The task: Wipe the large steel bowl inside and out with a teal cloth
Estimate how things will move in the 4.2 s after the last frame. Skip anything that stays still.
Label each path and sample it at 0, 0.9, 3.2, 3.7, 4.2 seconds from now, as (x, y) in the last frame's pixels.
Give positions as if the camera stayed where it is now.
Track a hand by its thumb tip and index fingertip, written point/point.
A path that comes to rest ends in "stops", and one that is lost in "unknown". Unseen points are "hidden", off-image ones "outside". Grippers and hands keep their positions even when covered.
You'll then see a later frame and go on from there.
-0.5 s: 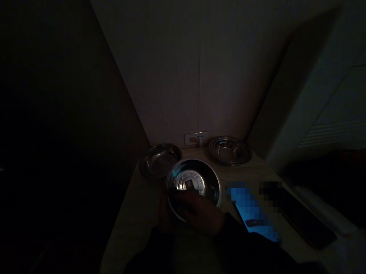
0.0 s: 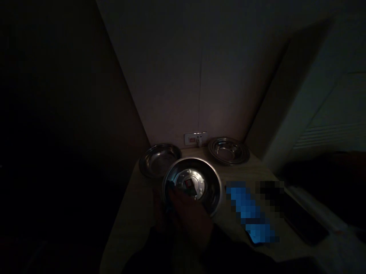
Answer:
teal cloth: (170, 193) (196, 198) (185, 204) (191, 209) (202, 207)
right hand: (174, 209)/(168, 188) (201, 219)/(187, 206) (174, 226)/(169, 216) (183, 228)/(176, 220) (201, 228)/(192, 223)

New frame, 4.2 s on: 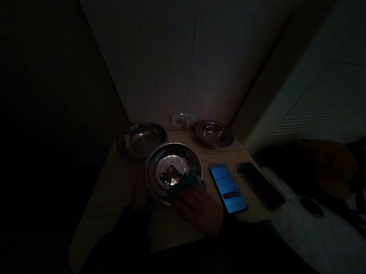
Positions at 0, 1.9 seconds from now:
large steel bowl with sticker: (174, 174) (181, 176)
teal cloth: (185, 186) (184, 194)
left hand: (149, 160)/(157, 157) (155, 168)/(162, 164)
right hand: (183, 205)/(174, 201) (198, 209)/(183, 195)

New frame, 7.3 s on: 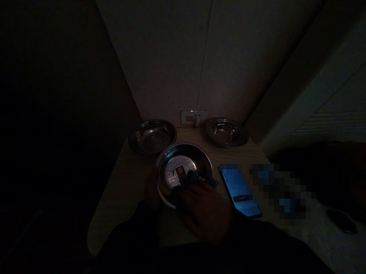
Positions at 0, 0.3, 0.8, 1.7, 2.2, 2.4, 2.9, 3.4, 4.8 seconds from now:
teal cloth: (189, 185) (193, 187) (175, 177) (179, 172) (179, 162) (181, 160) (199, 190) (207, 177) (191, 176)
right hand: (178, 213)/(174, 196) (182, 216)/(178, 198) (163, 196)/(162, 180) (170, 190)/(163, 180) (172, 174)/(167, 163) (179, 164)/(175, 156) (207, 182)/(194, 178) (210, 175)/(208, 159) (198, 191)/(192, 177)

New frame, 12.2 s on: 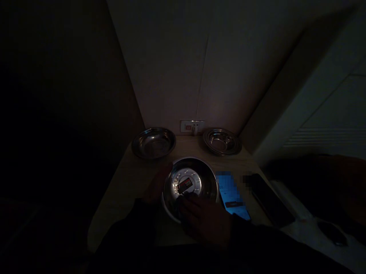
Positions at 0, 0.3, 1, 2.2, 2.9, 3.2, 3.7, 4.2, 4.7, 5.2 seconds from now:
teal cloth: (184, 202) (179, 202) (185, 201) (182, 198) (185, 201) (170, 192) (170, 196) (174, 199) (172, 200) (174, 205)
right hand: (185, 224)/(179, 205) (177, 213)/(171, 199) (185, 214)/(179, 203) (184, 203)/(180, 202) (190, 205)/(185, 206) (169, 194)/(167, 194) (171, 208)/(164, 200) (177, 214)/(169, 199) (173, 215)/(166, 199) (180, 221)/(171, 204)

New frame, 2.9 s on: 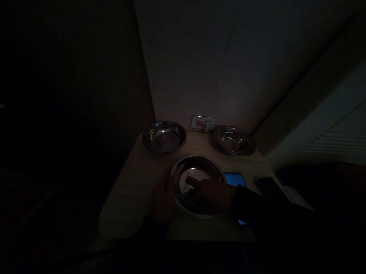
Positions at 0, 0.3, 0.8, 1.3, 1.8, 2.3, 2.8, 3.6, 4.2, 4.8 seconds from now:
large steel bowl with sticker: (198, 186) (195, 183) (196, 185) (201, 188) (201, 187) (201, 188) (200, 194) (197, 179) stops
teal cloth: (193, 198) (179, 187) (180, 192) (184, 195) (181, 196) (183, 201) (186, 207) (185, 190) (183, 190) (181, 189)
right hand: (199, 202)/(193, 203) (178, 189)/(175, 189) (180, 204)/(173, 194) (186, 211)/(178, 194) (182, 211)/(175, 194) (189, 217)/(179, 200) (196, 222)/(184, 209) (195, 205)/(183, 192) (190, 203)/(179, 192) (184, 209)/(176, 192)

